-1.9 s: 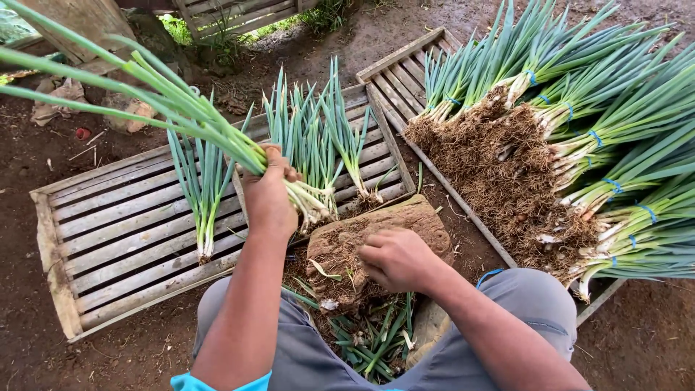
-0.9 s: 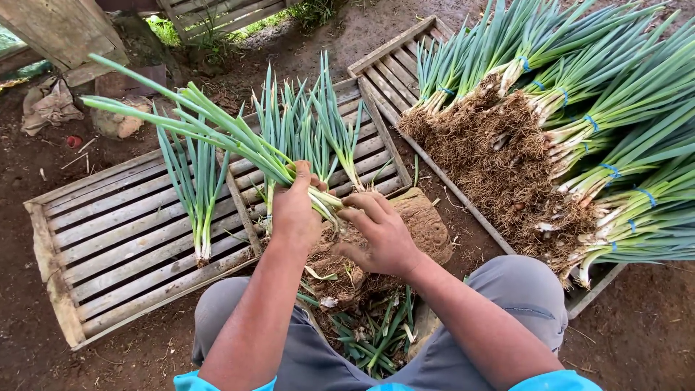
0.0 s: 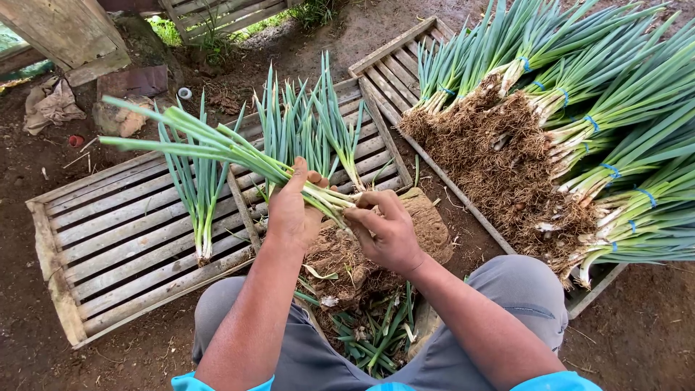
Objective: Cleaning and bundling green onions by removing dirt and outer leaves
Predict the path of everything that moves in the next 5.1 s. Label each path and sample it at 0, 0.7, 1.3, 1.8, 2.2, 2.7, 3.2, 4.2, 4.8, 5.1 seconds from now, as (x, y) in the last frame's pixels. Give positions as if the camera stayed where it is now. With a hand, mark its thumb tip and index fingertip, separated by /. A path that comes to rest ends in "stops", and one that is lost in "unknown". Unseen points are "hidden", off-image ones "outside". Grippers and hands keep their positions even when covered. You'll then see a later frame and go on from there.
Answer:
bunch of thin green onions: (261, 163) (251, 175) (280, 172) (221, 142) (148, 150) (167, 147) (211, 135) (332, 145) (322, 159) (314, 159)
clump of thick green onions: (340, 135) (340, 135) (340, 135) (340, 135) (340, 135) (340, 135) (343, 144) (365, 131) (380, 147) (357, 145)
left hand: (299, 160)/(303, 169) (279, 162)/(298, 178) (324, 166)/(339, 190) (259, 142)/(282, 171) (171, 136)/(198, 162) (191, 143)/(217, 166) (236, 137)/(257, 156) (381, 175)/(353, 173) (368, 190)/(368, 177) (366, 192)/(358, 172)
right hand: (351, 219)/(347, 217) (416, 179)/(388, 176) (386, 181)/(359, 188) (383, 213)/(397, 190) (420, 237)/(430, 229) (395, 217)/(381, 177) (349, 192)/(363, 179) (367, 198)/(363, 178) (378, 201)/(376, 188) (373, 197)/(364, 181)

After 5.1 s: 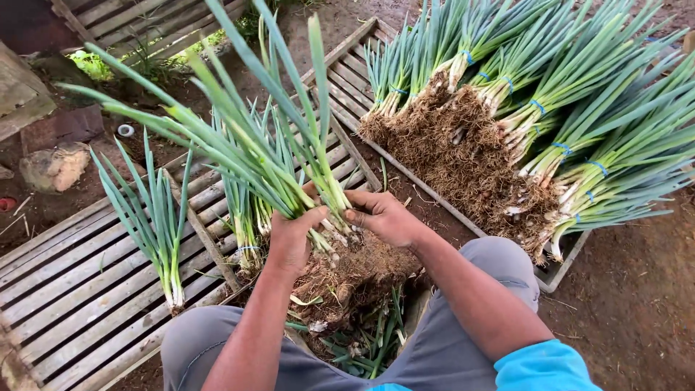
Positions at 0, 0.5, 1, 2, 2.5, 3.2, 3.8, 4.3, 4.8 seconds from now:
bunch of thin green onions: (274, 185) (256, 181) (277, 169) (257, 188) (242, 204) (280, 184) (313, 189) (305, 190) (170, 198)
clump of thick green onions: (317, 163) (281, 155) (328, 155) (382, 132) (422, 123) (407, 132) (406, 195) (352, 206) (374, 238)
left hand: (334, 210)/(323, 190) (323, 197)/(304, 169) (334, 196)/(332, 175) (317, 197)/(311, 194) (295, 202)/(288, 199) (318, 211)/(321, 203) (340, 217)/(339, 209) (321, 205)/(314, 196) (222, 206)/(207, 218)
right hand: (343, 213)/(331, 197) (338, 213)/(341, 191) (341, 204)/(339, 200) (372, 171)/(369, 169) (415, 154)/(412, 153) (387, 183)/(384, 162) (340, 223)/(335, 197) (351, 235)/(341, 181) (350, 255)/(334, 249)

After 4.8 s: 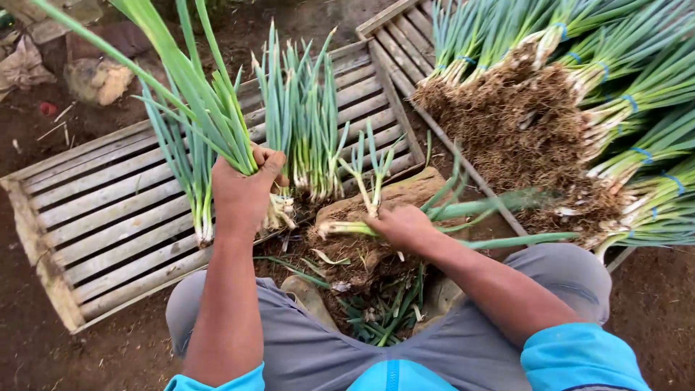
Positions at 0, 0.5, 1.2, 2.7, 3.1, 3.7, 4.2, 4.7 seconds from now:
bunch of thin green onions: (228, 136) (205, 143) (232, 137) (357, 161) (348, 153) (325, 152) (309, 152) (292, 153)
clump of thick green onions: (418, 217) (410, 224) (424, 225) (375, 152) (363, 143) (341, 139) (321, 141) (305, 139)
left hand: (278, 154)/(261, 165) (245, 146)/(242, 161) (260, 146)/(265, 145) (393, 198)/(397, 180) (389, 188)/(390, 171) (361, 164)/(348, 130) (359, 171)/(344, 129) (350, 164)/(317, 117)
right hand: (385, 229)/(369, 220) (381, 226)/(370, 224) (381, 227)/(375, 224) (421, 190)/(413, 176) (404, 213)/(400, 203) (401, 207)/(399, 186) (411, 190)/(410, 173) (393, 191)/(403, 190)

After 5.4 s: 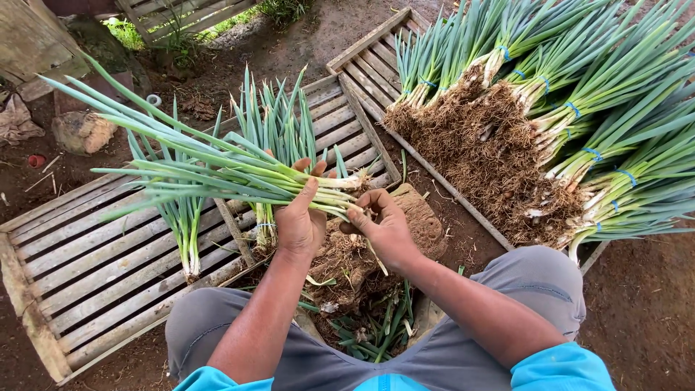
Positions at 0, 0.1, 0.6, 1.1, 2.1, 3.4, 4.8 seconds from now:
bunch of thin green onions: (266, 187) (265, 190) (253, 187) (255, 184) (261, 176) (280, 198) (344, 318)
clump of thick green onions: (271, 169) (270, 171) (258, 174) (258, 171) (316, 153) (262, 180) (101, 218)
left hand: (312, 176)/(297, 159) (311, 174)/(296, 165) (293, 158)/(286, 178) (301, 170)/(262, 150) (278, 170)/(287, 164) (265, 185)/(260, 184) (65, 208)/(90, 188)
right hand: (348, 210)/(357, 204) (351, 205)/(356, 203) (360, 205)/(348, 202) (357, 211)/(344, 206) (372, 196)/(373, 195) (346, 213)/(355, 212) (385, 317)/(384, 312)

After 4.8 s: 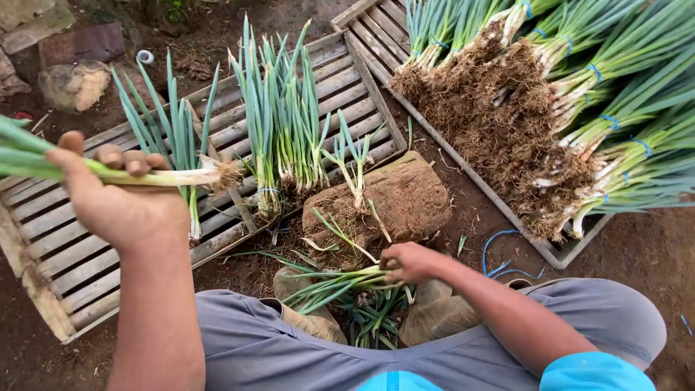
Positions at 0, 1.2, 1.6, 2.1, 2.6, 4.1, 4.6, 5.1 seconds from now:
clump of thick green onions: (92, 169) (187, 141) (252, 141) (307, 134) (329, 147) (262, 148) (292, 148) (242, 142)
small green onion sprig: (355, 174) (380, 156) (389, 139) (397, 131) (351, 143) hidden hidden hidden
left hand: (51, 156)/(77, 136) (215, 143)/(227, 140) (276, 148)/(282, 145) (332, 153)/(344, 147) (358, 160)/(358, 142) (330, 168)/(318, 136) (343, 152)/(338, 149) (269, 128)/(283, 144)
right hand: (387, 282)/(386, 276) (379, 174)/(387, 167) (379, 171)/(372, 154) (391, 165)/(382, 152) (357, 181)/(353, 158) (409, 188)/(395, 192) (355, 192)/(357, 186) (382, 174)/(383, 176)

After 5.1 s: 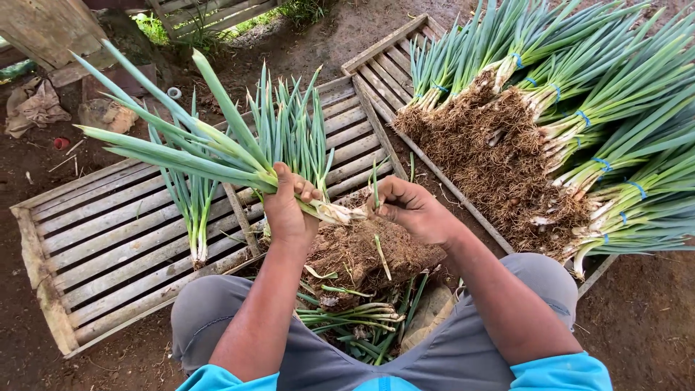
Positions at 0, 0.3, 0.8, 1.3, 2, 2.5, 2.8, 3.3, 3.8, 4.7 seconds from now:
clump of thick green onions: (250, 174) (207, 177) (254, 172) (266, 166) (377, 194) (357, 178) (361, 179) (361, 177) (375, 179) (342, 194)
left hand: (275, 162)/(287, 176) (223, 160)/(247, 178) (294, 170)/(290, 175) (297, 169)/(297, 167) (369, 217)/(378, 212) (355, 202)/(363, 205) (355, 196)/(370, 209) (363, 202)/(371, 206) (366, 219)/(367, 185) (335, 240)/(338, 233)
right hand: (376, 207)/(376, 209) (398, 233)/(393, 237) (349, 218)/(366, 205) (379, 225)/(372, 224) (384, 204)/(380, 185) (381, 195)/(382, 181) (367, 195)/(379, 190) (366, 194)/(373, 190) (366, 201)/(371, 192) (466, 152)/(467, 145)

